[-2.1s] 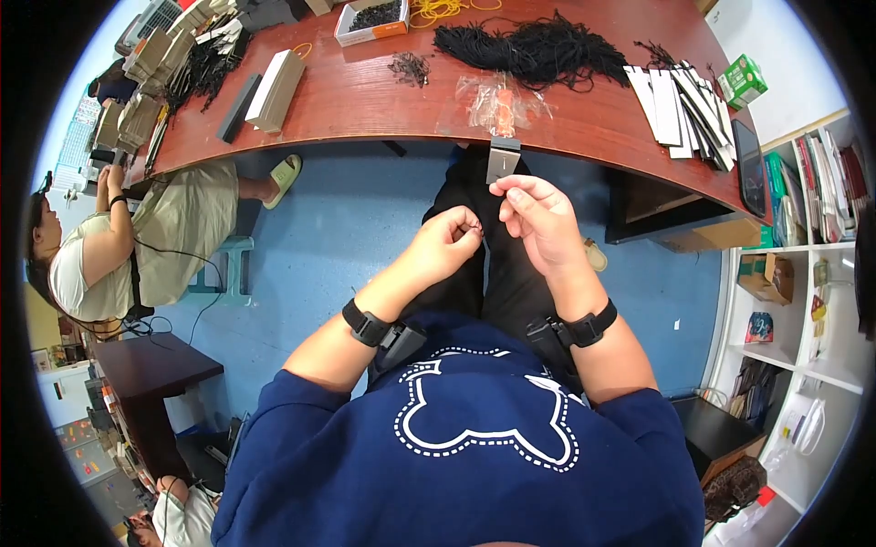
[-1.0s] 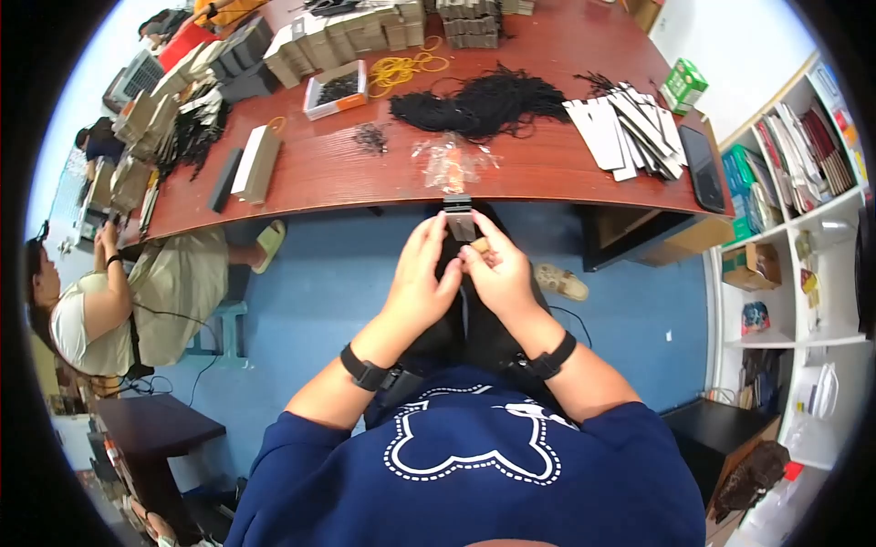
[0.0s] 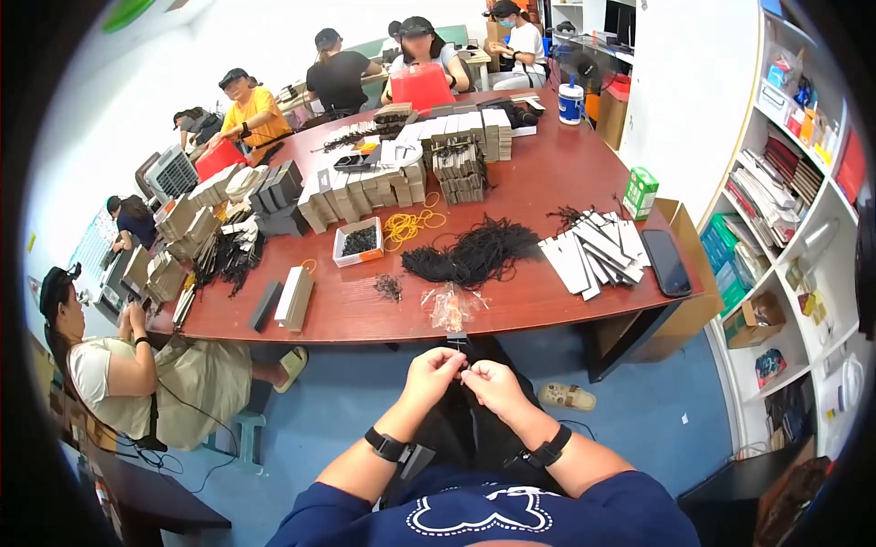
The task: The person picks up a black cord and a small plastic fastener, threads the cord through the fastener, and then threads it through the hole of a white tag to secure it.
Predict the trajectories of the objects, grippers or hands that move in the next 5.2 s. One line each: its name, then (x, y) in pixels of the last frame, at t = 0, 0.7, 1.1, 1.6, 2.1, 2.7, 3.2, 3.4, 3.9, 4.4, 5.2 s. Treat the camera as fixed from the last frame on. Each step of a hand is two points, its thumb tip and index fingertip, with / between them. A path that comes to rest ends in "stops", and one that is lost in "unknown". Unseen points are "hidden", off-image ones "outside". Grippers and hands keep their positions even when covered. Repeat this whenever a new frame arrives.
grey-white paper tag: (461, 366) (463, 369) (465, 381) (464, 401) (463, 421) (582, 236) hidden hidden hidden hidden hidden
grey-white paper tag: hidden hidden hidden hidden hidden (287, 288) (283, 284) (445, 373) (458, 360) (458, 353) (458, 349)
thin black cord: (464, 362) (464, 365) (460, 377) (455, 393) (450, 408) hidden hidden hidden hidden hidden hidden
left hand: (460, 356)/(461, 359) (458, 355)/(462, 360) (467, 395)/(478, 387) (469, 424)/(461, 421) (443, 397)/(439, 401) (293, 294)/(281, 291) (308, 309)/(299, 299) (447, 390)/(443, 385) (459, 372)/(461, 366) (459, 364)/(457, 367) (479, 327)/(492, 332)
right hand: (464, 373)/(467, 383) (465, 373)/(473, 380) (468, 389)/(473, 397) (460, 421)/(457, 420) (460, 438)/(466, 431) (578, 240)/(591, 191) (539, 362)/(534, 360) (461, 382)/(461, 371) (466, 362)/(467, 360) (546, 283)/(542, 279) (500, 358)/(500, 355)

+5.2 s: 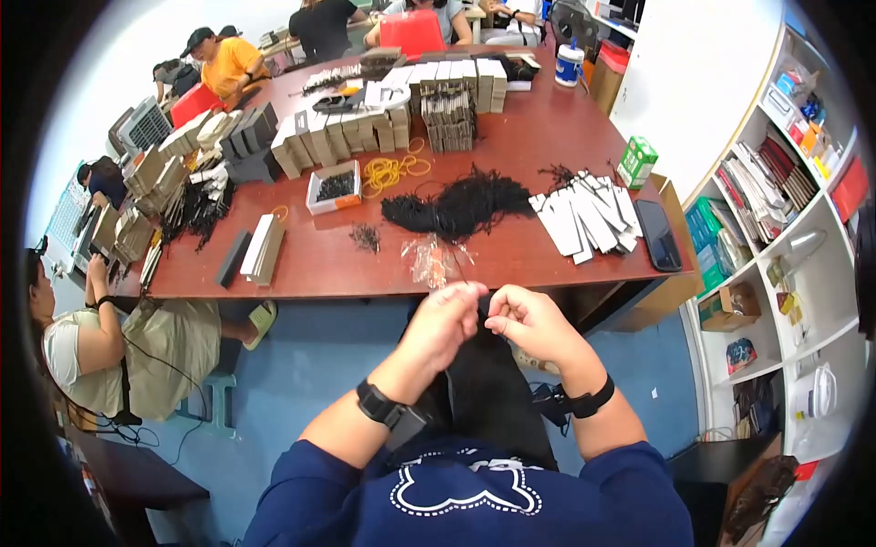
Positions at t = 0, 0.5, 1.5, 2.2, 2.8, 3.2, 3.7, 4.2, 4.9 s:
thin black cord: (479, 297) (449, 333) (434, 345) (437, 341) (437, 357) (437, 359) (435, 362) (434, 366) (433, 371)
small black fastener: hidden hidden hidden hidden hidden hidden (346, 242) (348, 248) (429, 364)
left hand: (469, 285)/(483, 291) (366, 301)/(377, 302) (429, 345)/(436, 338) (432, 340)/(439, 326) (362, 247)/(355, 241) (346, 241)/(343, 234) (341, 246)/(339, 237) (346, 250)/(337, 249) (422, 365)/(425, 355)
right hand: (490, 320)/(491, 317) (526, 336)/(527, 345) (453, 339)/(443, 355) (440, 341)/(437, 343) (438, 348)/(438, 351) stops

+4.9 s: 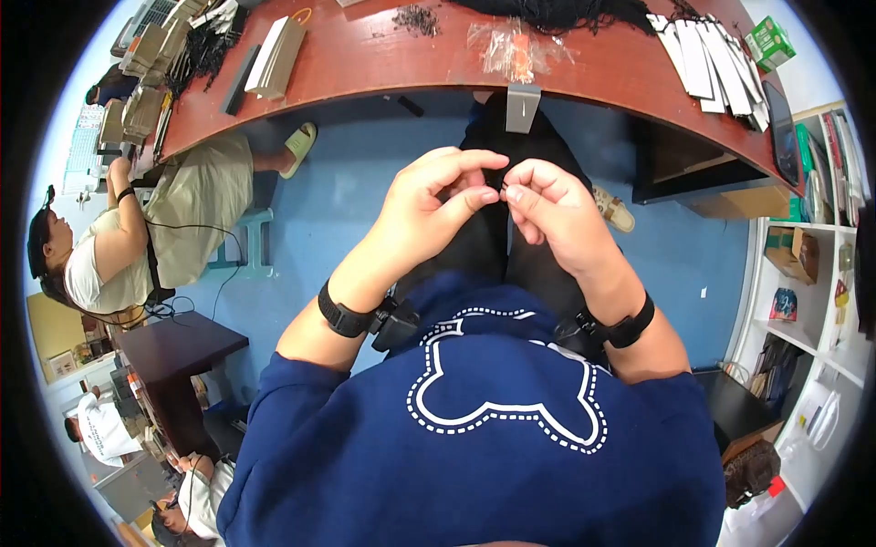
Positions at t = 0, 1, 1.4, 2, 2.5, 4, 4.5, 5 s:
thin black cord: (504, 204) (516, 185) (515, 189) (515, 189) (515, 189) (497, 214) (505, 200) (500, 206)
small black fastener: (498, 191) (509, 185) (510, 182) (512, 182) (515, 182) (506, 205) (508, 189) (499, 201)
left hand: (488, 191)/(495, 177) (501, 196)/(495, 197) (501, 187)/(493, 184) (499, 188)/(491, 184) (500, 194)/(499, 187) (503, 226)/(499, 221) (498, 211)/(490, 208) (494, 209)/(490, 205)
right hand: (508, 189)/(504, 193) (523, 180)/(523, 180) (522, 184)/(528, 195) (521, 188)/(529, 200) (519, 186)/(520, 189) (514, 213)/(510, 204) (516, 195)/(513, 190) (516, 210)/(520, 203)

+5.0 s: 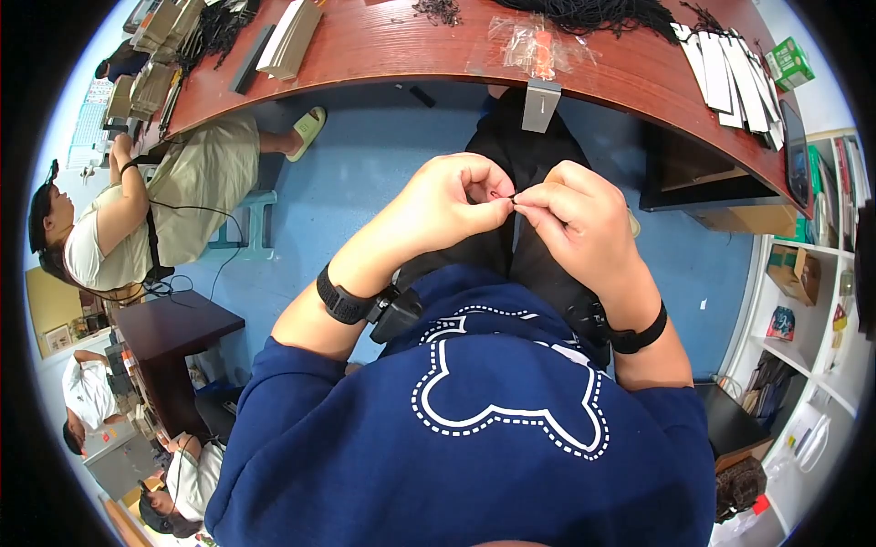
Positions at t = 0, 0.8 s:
left hand: (506, 206)/(502, 201) (518, 200)/(522, 203)

